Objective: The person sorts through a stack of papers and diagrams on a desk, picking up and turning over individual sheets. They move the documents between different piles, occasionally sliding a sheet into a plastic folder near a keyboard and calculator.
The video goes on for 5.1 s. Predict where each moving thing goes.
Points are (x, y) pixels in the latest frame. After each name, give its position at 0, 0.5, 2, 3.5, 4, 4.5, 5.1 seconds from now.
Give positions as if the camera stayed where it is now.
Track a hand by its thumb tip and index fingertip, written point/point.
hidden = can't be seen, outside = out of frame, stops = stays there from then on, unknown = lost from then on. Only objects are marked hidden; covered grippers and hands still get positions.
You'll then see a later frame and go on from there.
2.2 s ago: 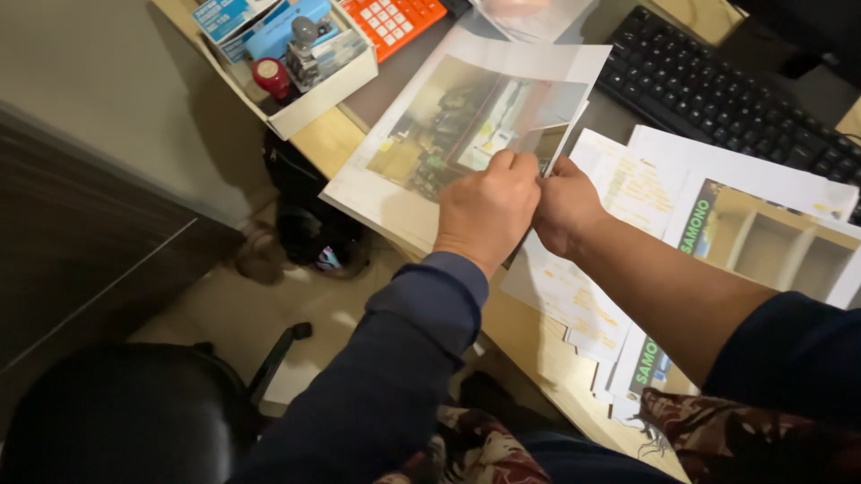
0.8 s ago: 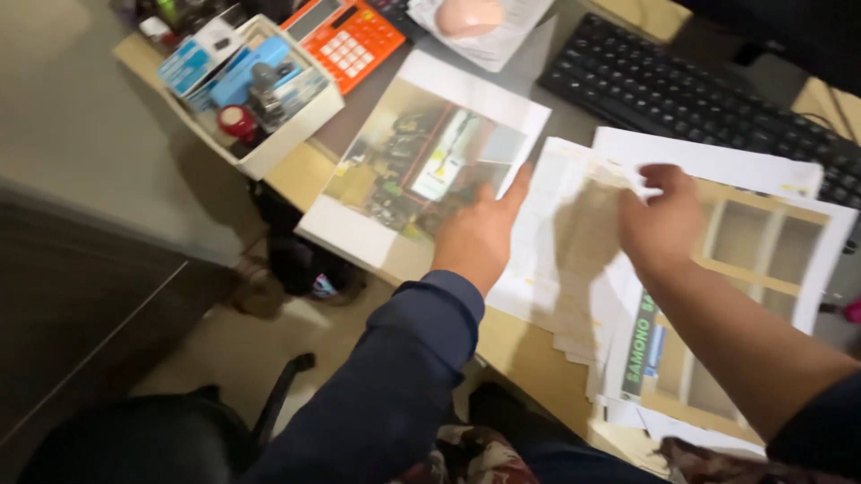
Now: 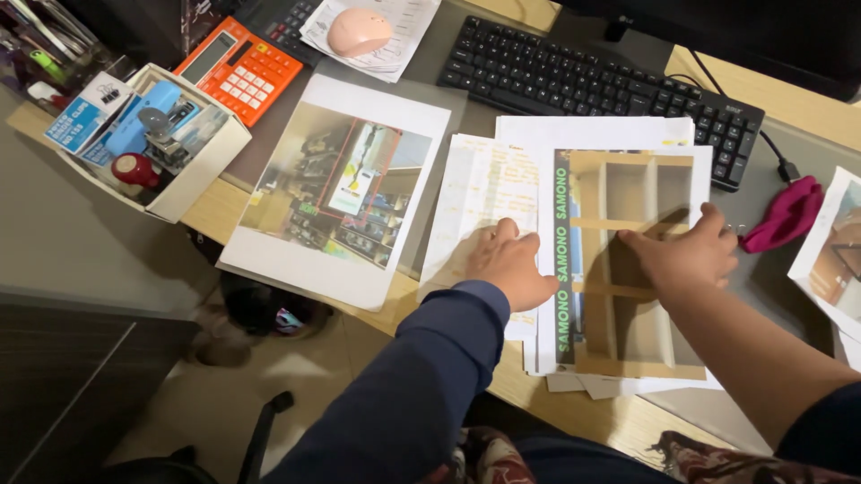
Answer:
clear plastic folder: (344, 188) (344, 188) (324, 164) (292, 178) (322, 201) (337, 195) (331, 189)
SAMONO wooden shelf photo sheet: (627, 262) (619, 262) (555, 161) (322, 178) (325, 191) stops
note sheet with orange handwriting: (484, 208) (484, 208) (484, 208) (484, 208) (484, 208) (503, 227) (539, 197)
left hand: (552, 281)/(531, 252) (562, 262)/(543, 218) (394, 230)/(383, 234) (362, 216)/(361, 209) (429, 247)/(428, 239) (499, 289)/(487, 255) (407, 243)/(371, 214)
right hand: (624, 237)/(710, 209) (646, 236)/(717, 219) (619, 178)/(613, 177) (374, 197)/(397, 171) (532, 200)/(548, 184) (544, 223)/(555, 219) (574, 200)/(576, 204)

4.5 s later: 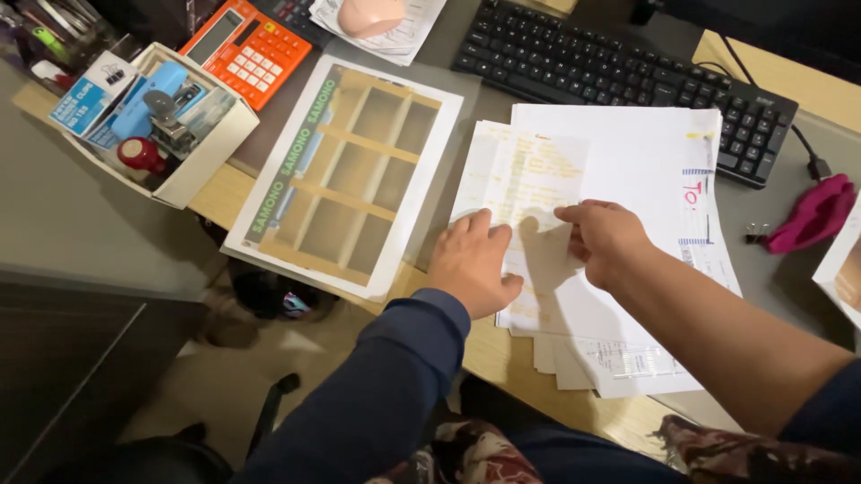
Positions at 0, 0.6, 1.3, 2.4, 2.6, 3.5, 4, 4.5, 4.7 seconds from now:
clear plastic folder: (351, 177) (345, 172) (321, 159) (319, 145) (324, 145) (350, 167) stops
note sheet with orange handwriting: (522, 215) (559, 186) (493, 166) (322, 163) (318, 166) (321, 176) stops
sheet with narrow display stand diagram: (632, 181) (632, 181) (632, 181) (632, 181) (632, 181) (632, 181) (597, 214) (587, 213) (586, 213)
left hand: (515, 279)/(503, 243) (421, 228)/(385, 198) (391, 201)/(384, 204) (380, 179)/(383, 164) (380, 185)/(384, 166) (506, 224)/(490, 212) (537, 226)/(512, 214) (531, 228)/(508, 218) (532, 230)/(509, 222)
right hand: (564, 211)/(575, 208) (597, 188)/(598, 193) (534, 178)/(528, 166) (388, 157)/(382, 163) (374, 165)/(369, 174) (639, 203)/(652, 189) (651, 226)/(683, 215) (644, 228)/(673, 207) (643, 227)/(673, 204)

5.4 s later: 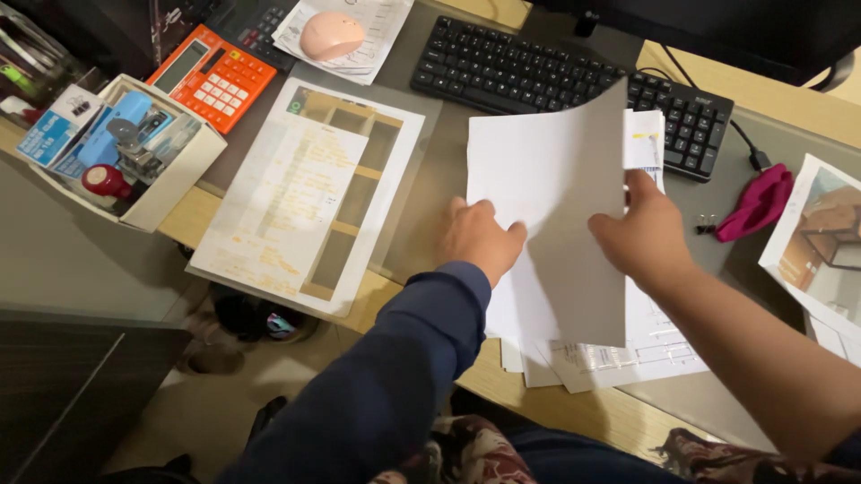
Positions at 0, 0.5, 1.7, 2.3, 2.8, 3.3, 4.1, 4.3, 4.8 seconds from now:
clear plastic folder: (313, 194) (313, 194) (313, 194) (313, 194) (313, 194) (313, 194) (269, 187) (263, 188) (261, 188)
sheet with narrow display stand diagram: (552, 222) (545, 229) (499, 194) (427, 175) (432, 230) (505, 197) (411, 162) (339, 181) (282, 194)
sheet with green-topped shelf line diagram: hidden hidden (611, 224) (568, 209) stops
left hand: (519, 223)/(493, 217) (547, 202)/(557, 207) (456, 156)/(452, 153) (344, 153)/(344, 151) (356, 200)/(350, 207) (385, 260)/(356, 232) (338, 224)/(332, 226) (334, 222)/(331, 215) (338, 219)/(331, 215)
right hand: (600, 219)/(618, 184) (552, 227)/(561, 203) (661, 217)/(678, 193) (533, 178)/(531, 190) (509, 233)/(504, 231) (574, 211)/(567, 209) (480, 187)/(481, 169) (412, 194)/(414, 172) (370, 205)/(391, 181)

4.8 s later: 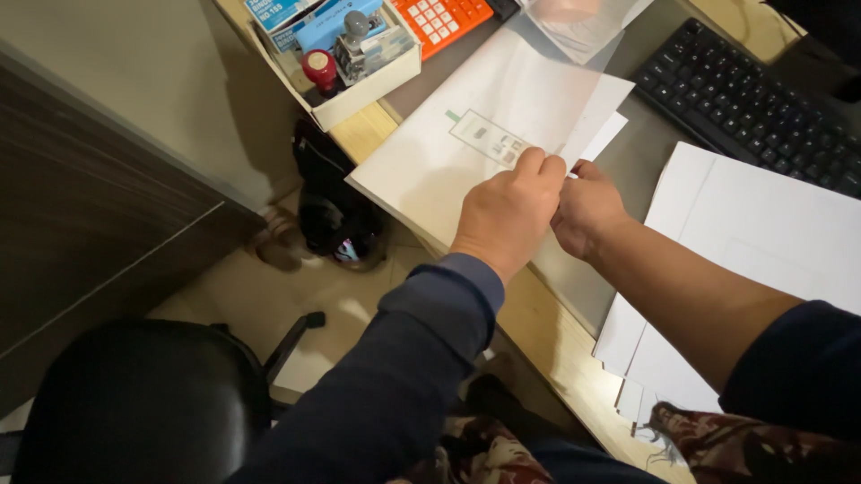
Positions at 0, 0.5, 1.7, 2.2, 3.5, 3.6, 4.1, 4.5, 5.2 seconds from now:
clear plastic folder: (484, 128) (490, 134) (507, 156) stops
sheet with green-topped shelf line diagram: (753, 262) (753, 262) (758, 308) (751, 311) (731, 298) (736, 296) (732, 288) (698, 236) (660, 232)
sheet with 3D shelf rendering: hidden hidden hidden hidden hidden hidden (797, 331) (759, 339) (759, 339)
left hand: (544, 191)/(545, 185) (555, 207)/(553, 198) (689, 309)/(660, 281) (692, 307)/(668, 285) (702, 250)/(704, 254) (705, 249)/(707, 253) (690, 237)/(674, 235) (627, 163)/(639, 143) (535, 230)/(515, 185)
right hand: (550, 184)/(569, 167) (548, 183)/(552, 169) (778, 336)/(838, 330) (799, 338)/(853, 326) (719, 277)/(738, 263) (727, 276)/(745, 260) (837, 291)/outside (783, 262)/(807, 254) (731, 266)/(726, 256)

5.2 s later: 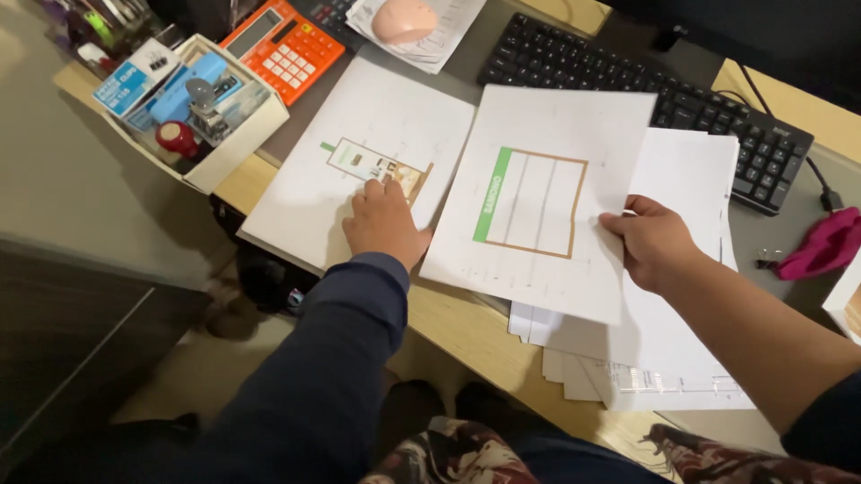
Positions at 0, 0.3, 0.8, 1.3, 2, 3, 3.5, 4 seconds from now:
clear plastic folder: (361, 168) (357, 165) (332, 155) (322, 162) (345, 162) (374, 178) stops
sheet with green-topped shelf line diagram: (535, 202) (551, 166) (551, 132) (351, 165) (336, 165) (362, 176) stops
sheet with 3D shelf rendering: (666, 269) (666, 269) (666, 269) (666, 269) (666, 269) (633, 245) (617, 242) (593, 228)
left hand: (425, 231)/(394, 196) (438, 237)/(399, 195) (400, 210)/(390, 211) (388, 192)/(389, 186) (402, 199)/(407, 186) (568, 267)/(542, 251) (568, 248)/(533, 232) (584, 190)/(589, 201)
right hand: (606, 215)/(604, 206) (616, 196)/(613, 187) (615, 181)/(622, 162) (438, 183)/(443, 158) (412, 189)/(445, 158) (652, 254)/(712, 240) (677, 251)/(704, 238) (571, 221)/(584, 208)

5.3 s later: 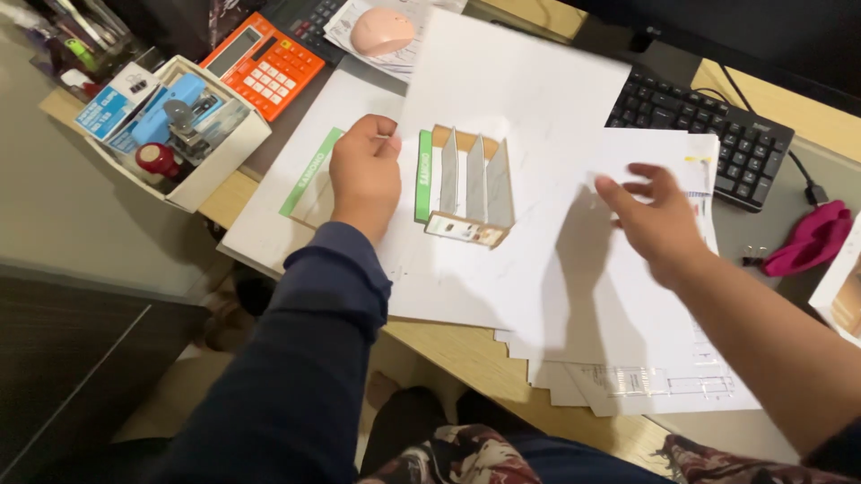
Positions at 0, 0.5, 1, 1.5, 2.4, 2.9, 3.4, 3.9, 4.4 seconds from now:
clear plastic folder: (312, 181) (312, 181) (333, 186) (310, 170) (299, 170) (317, 165) (341, 164) (355, 188) (355, 188)
sheet with 3D shelf rendering: (487, 186) (512, 214) (534, 204) (508, 135) (342, 166) (341, 164) (348, 165) (349, 186) (349, 186)
plain white sheet: (619, 276) (619, 276) (619, 276) (619, 276) (619, 276) (619, 276) (619, 276) (619, 276) (615, 243)
left hand: (395, 139)/(395, 131) (407, 206)/(390, 198) (402, 227)/(387, 226) (385, 187)/(379, 184) (381, 194)/(379, 183) (385, 194)/(388, 182) (406, 201)/(405, 192) (523, 241)/(505, 235) (537, 243)/(512, 227)
right hand: (602, 185)/(631, 173) (586, 220)/(579, 212) (610, 221)/(606, 216) (570, 177)/(578, 154) (419, 195)/(417, 161) (401, 180)/(424, 160) (413, 184)/(439, 161) (616, 231)/(651, 199) (654, 258)/(694, 232)

